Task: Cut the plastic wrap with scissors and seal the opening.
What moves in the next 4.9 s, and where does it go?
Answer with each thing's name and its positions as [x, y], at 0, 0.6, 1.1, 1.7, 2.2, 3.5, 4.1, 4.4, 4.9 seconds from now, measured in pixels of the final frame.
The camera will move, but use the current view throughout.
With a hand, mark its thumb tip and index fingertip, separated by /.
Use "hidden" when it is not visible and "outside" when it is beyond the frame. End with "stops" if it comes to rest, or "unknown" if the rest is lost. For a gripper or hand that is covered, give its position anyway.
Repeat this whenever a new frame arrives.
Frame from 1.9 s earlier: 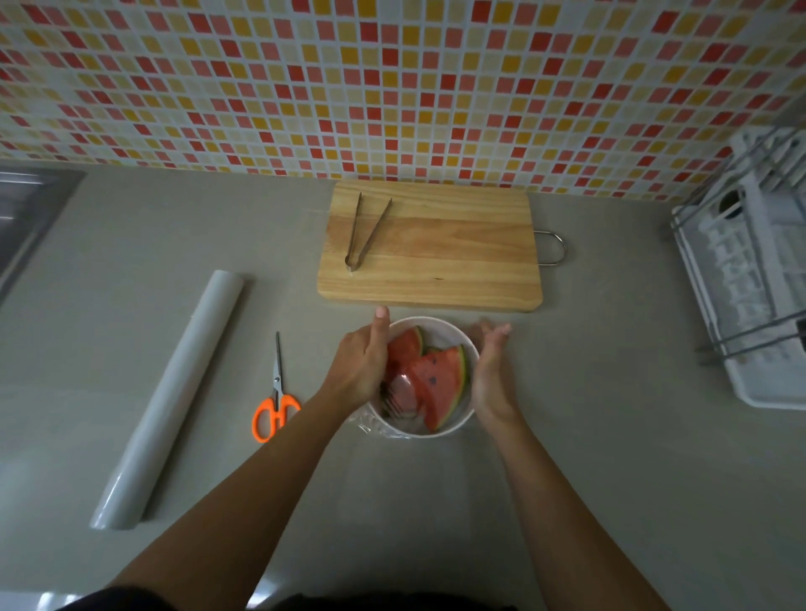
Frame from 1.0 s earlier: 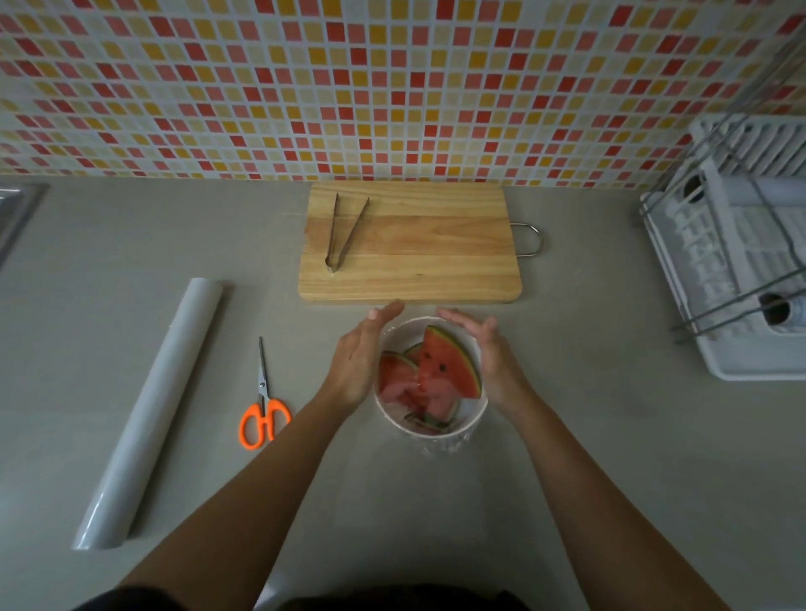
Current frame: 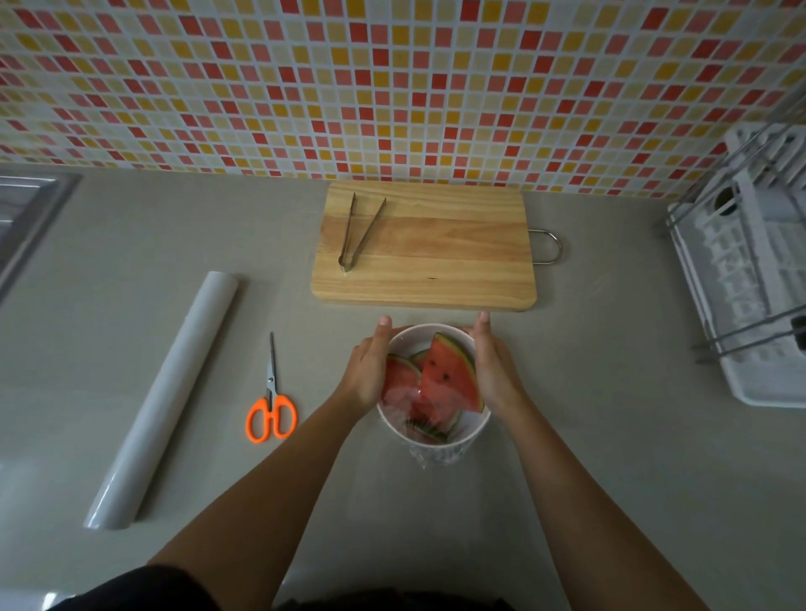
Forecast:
white bowl of watermelon covered in plastic wrap: [435, 384] [439, 384] [440, 392] [427, 385] [427, 387] [416, 381] [412, 379] [422, 390] [423, 389]
left hand: [382, 314]/[422, 330] [391, 301]/[410, 363] [398, 315]/[394, 375] [371, 312]/[379, 365] [402, 343]/[410, 314] [325, 341]/[359, 352] [321, 359]/[356, 361] [326, 388]/[366, 392] [393, 336]/[388, 358]
right hand: [481, 307]/[433, 332] [498, 310]/[444, 340] [483, 304]/[439, 358] [463, 304]/[458, 363] [485, 327]/[442, 322] [516, 321]/[493, 323] [496, 359]/[485, 361] [504, 340]/[475, 351] [437, 332]/[441, 349]

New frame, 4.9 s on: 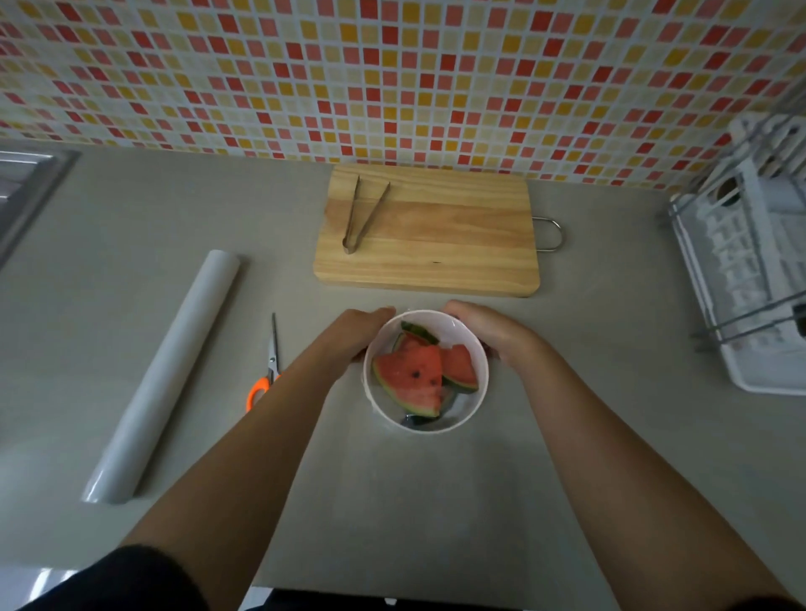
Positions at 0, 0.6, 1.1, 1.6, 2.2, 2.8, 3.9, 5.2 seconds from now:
left hand: [397, 317]/[391, 339] [403, 324]/[402, 330] [390, 297]/[395, 328] [373, 303]/[378, 327] [343, 299]/[383, 340] [371, 306]/[391, 337] [380, 319]/[388, 323] [388, 319]/[395, 319]
right hand: [440, 315]/[445, 330] [429, 303]/[426, 311] [434, 303]/[428, 318] [444, 297]/[429, 309] [454, 293]/[434, 309] [450, 277]/[415, 311] [474, 277]/[417, 309] [471, 297]/[446, 295]

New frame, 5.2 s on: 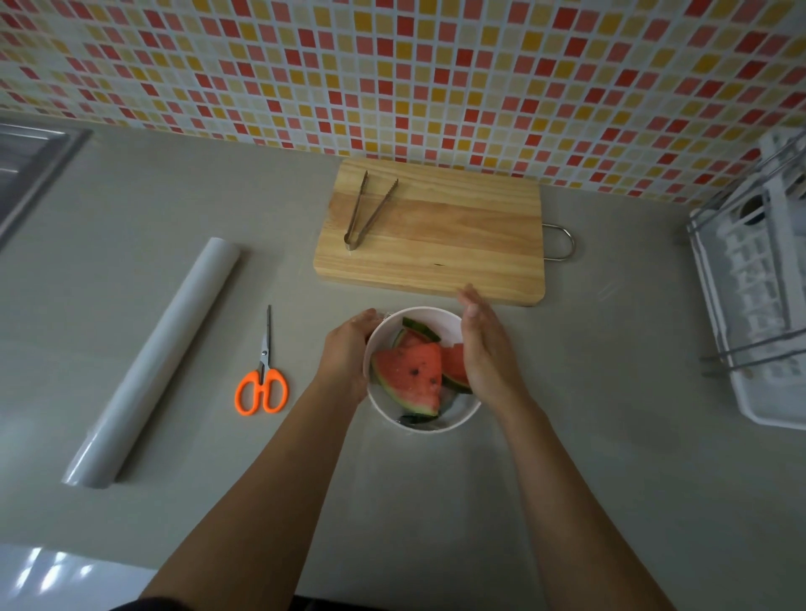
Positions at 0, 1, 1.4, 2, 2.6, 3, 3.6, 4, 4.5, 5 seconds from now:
left hand: [384, 320]/[391, 321] [341, 291]/[356, 271] [372, 304]/[407, 304] [364, 298]/[396, 319] [360, 316]/[403, 316] [351, 314]/[408, 325] [341, 314]/[364, 345] [346, 331]/[390, 335] [322, 352]/[369, 364] [305, 311]/[352, 333]
right hand: [470, 304]/[446, 299] [478, 299]/[449, 292] [464, 313]/[437, 317] [478, 272]/[441, 272] [444, 273]/[409, 327] [479, 320]/[448, 334] [481, 331]/[460, 342] [485, 335]/[460, 341] [499, 358]/[472, 352] [501, 378]/[482, 374]

